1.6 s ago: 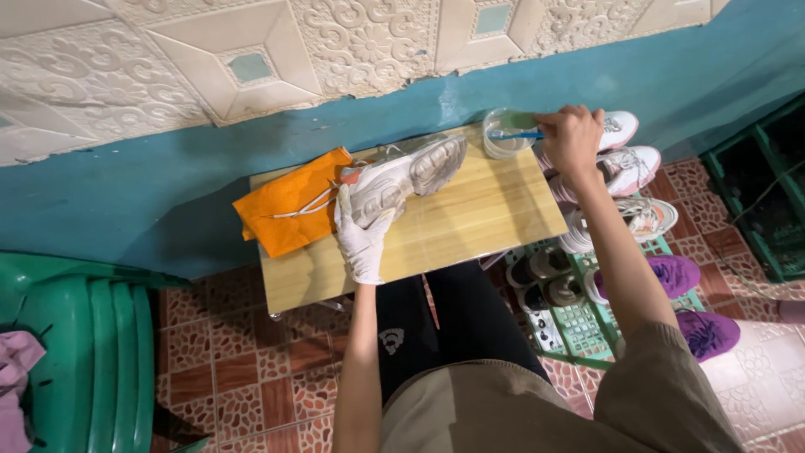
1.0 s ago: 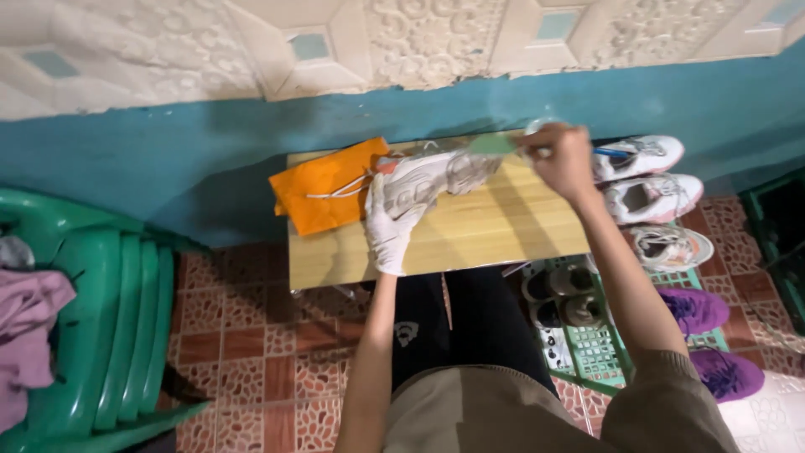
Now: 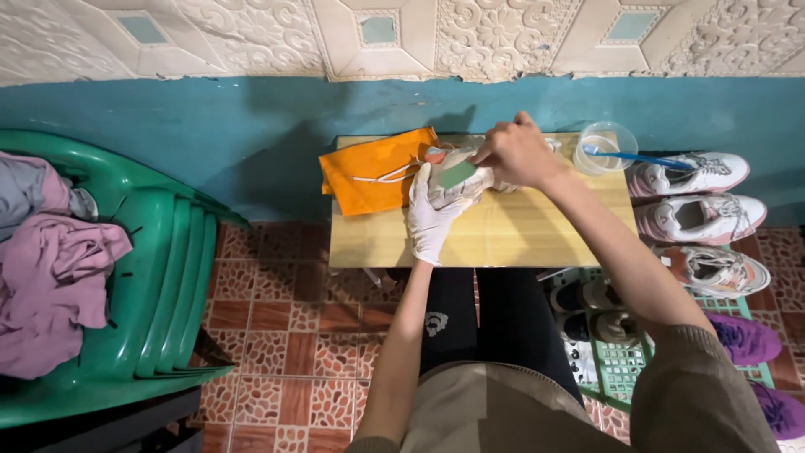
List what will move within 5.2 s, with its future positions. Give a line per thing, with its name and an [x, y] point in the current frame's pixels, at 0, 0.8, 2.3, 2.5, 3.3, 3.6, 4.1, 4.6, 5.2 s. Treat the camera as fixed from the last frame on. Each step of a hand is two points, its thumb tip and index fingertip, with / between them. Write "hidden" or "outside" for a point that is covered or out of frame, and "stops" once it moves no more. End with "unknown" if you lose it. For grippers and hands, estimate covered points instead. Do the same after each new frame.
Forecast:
green scrub brush: [468, 169] [454, 178] [468, 174] [470, 175] [502, 163] [460, 176] [460, 177] [465, 175] [481, 169]
left hand: [467, 198]/[424, 159] [445, 169]/[435, 158] [469, 201]/[426, 162] stops
right hand: [485, 168]/[478, 169] [473, 174]/[465, 182] [488, 179]/[477, 173] [486, 181]/[482, 180] [515, 171]/[511, 168] [477, 179]/[471, 181] [477, 178]/[472, 181] [482, 177]/[473, 178] [494, 175]/[491, 178]

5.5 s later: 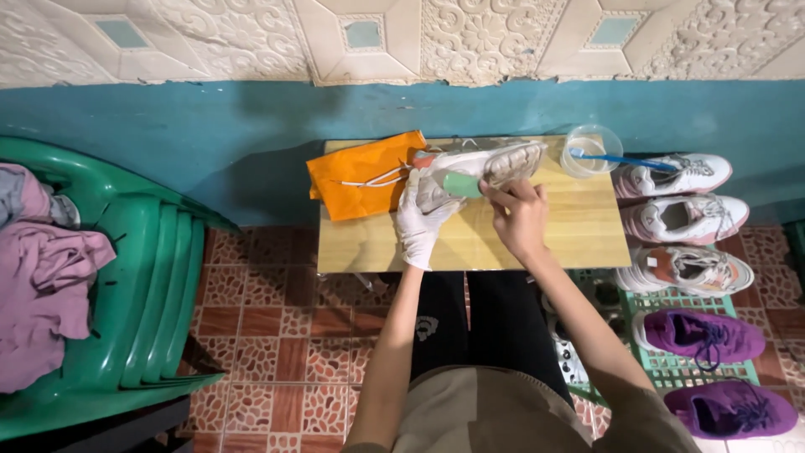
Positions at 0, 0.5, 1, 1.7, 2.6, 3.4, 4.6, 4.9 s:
green scrub brush: [474, 189] [467, 194] [462, 198] [459, 187] [465, 180] [456, 199] [454, 181] [454, 200]
right hand: [492, 201]/[482, 195] [483, 206]/[471, 200] [471, 215]/[464, 207] [458, 203]/[456, 195] [459, 198]/[460, 187] [456, 219]/[452, 207] [448, 206]/[446, 183] [452, 221]/[449, 202]

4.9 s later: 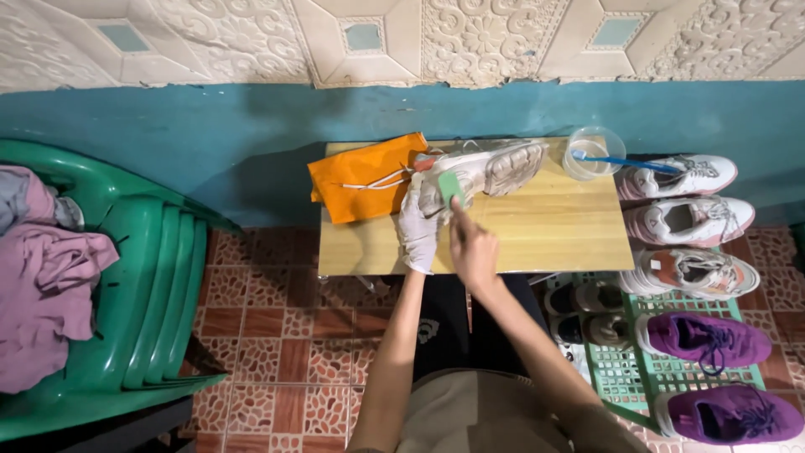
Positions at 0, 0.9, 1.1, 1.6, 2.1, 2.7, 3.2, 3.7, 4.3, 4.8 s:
white sneaker with orange heel: [478, 172] [477, 174] [477, 173] [479, 172] [479, 172] [480, 171] [475, 174] [468, 178] stops
green scrub brush: [454, 201] [453, 203] [462, 189] [470, 183] [475, 191] [484, 178] [462, 167] [436, 176] [440, 174] [430, 177]
right hand: [451, 223]/[448, 203] [450, 228]/[448, 206] [455, 208]/[455, 189] [460, 202]/[461, 183] [467, 216]/[469, 197] [494, 189]/[486, 183] [477, 172]/[466, 169] [445, 183]/[448, 182] [449, 176]/[447, 174] [438, 179]/[437, 175]

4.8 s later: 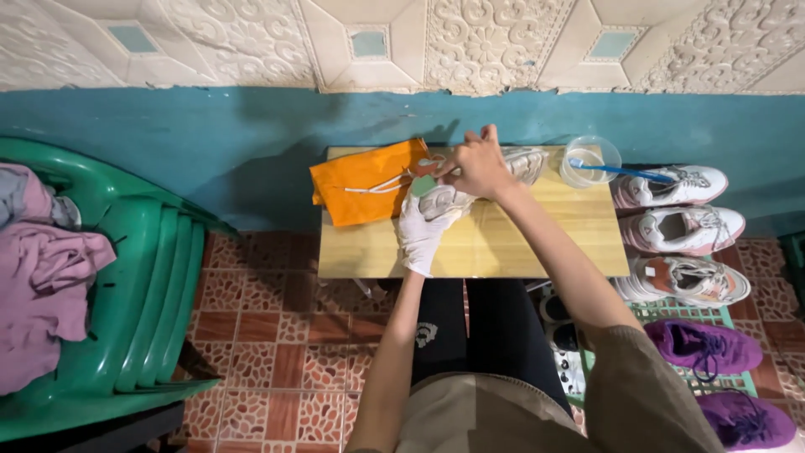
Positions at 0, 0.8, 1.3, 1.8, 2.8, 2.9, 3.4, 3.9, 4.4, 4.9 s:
green scrub brush: [433, 181] [460, 165] [467, 175] [447, 192] [451, 195] [469, 188] [444, 197] [446, 194] [454, 190] [478, 175]
right hand: [441, 182]/[440, 179] [467, 169]/[466, 164] [475, 173]/[473, 172] [457, 192]/[452, 191] [458, 199]/[452, 193] [478, 192]/[471, 185] [455, 199]/[447, 193] [453, 200]/[446, 192] [460, 196]/[454, 186] [485, 184]/[480, 172]

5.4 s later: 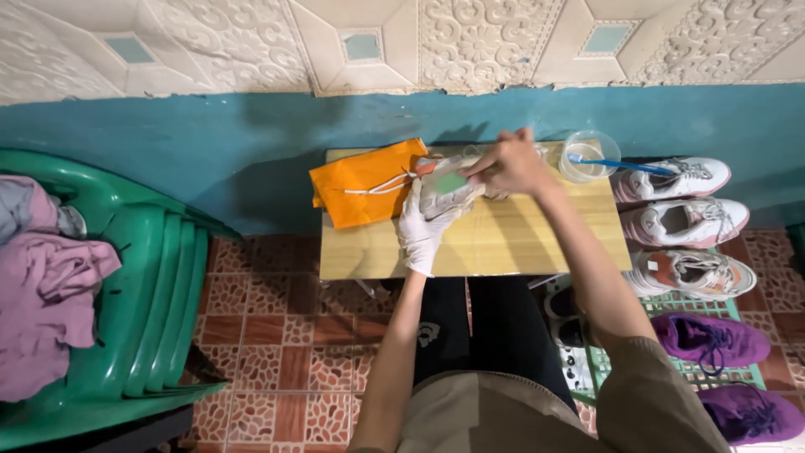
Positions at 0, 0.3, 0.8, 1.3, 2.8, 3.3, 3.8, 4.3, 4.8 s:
green scrub brush: [462, 177] [434, 188] [456, 180] [470, 176] [474, 177] [474, 179] [471, 182] [478, 177] [483, 176]
right hand: [469, 182]/[462, 175] [443, 193]/[436, 187] [464, 184]/[459, 177] [479, 185]/[472, 177] [483, 184]/[477, 174] [485, 185]/[477, 175] [480, 188]/[474, 178] [487, 186]/[481, 174] [492, 183]/[485, 171]

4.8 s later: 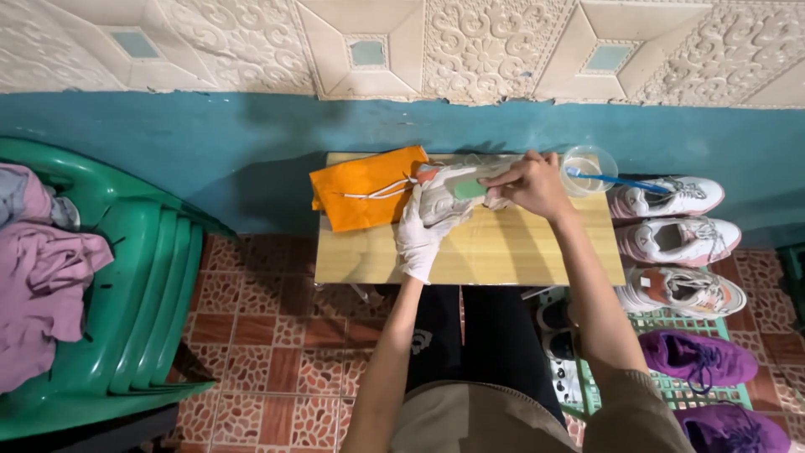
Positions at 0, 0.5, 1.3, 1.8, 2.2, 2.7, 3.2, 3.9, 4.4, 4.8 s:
green scrub brush: [482, 186] [470, 194] [464, 210] [485, 214] [485, 204] [491, 206] [471, 185] [470, 170] [457, 176] [471, 168]
right hand: [490, 193]/[484, 182] [472, 200]/[473, 191] [468, 228]/[464, 214] [486, 231]/[485, 216] [484, 223]/[483, 207] [492, 219]/[491, 207] [482, 197]/[474, 191] [473, 179]/[477, 170] [463, 182]/[464, 175] [479, 174]/[482, 166]

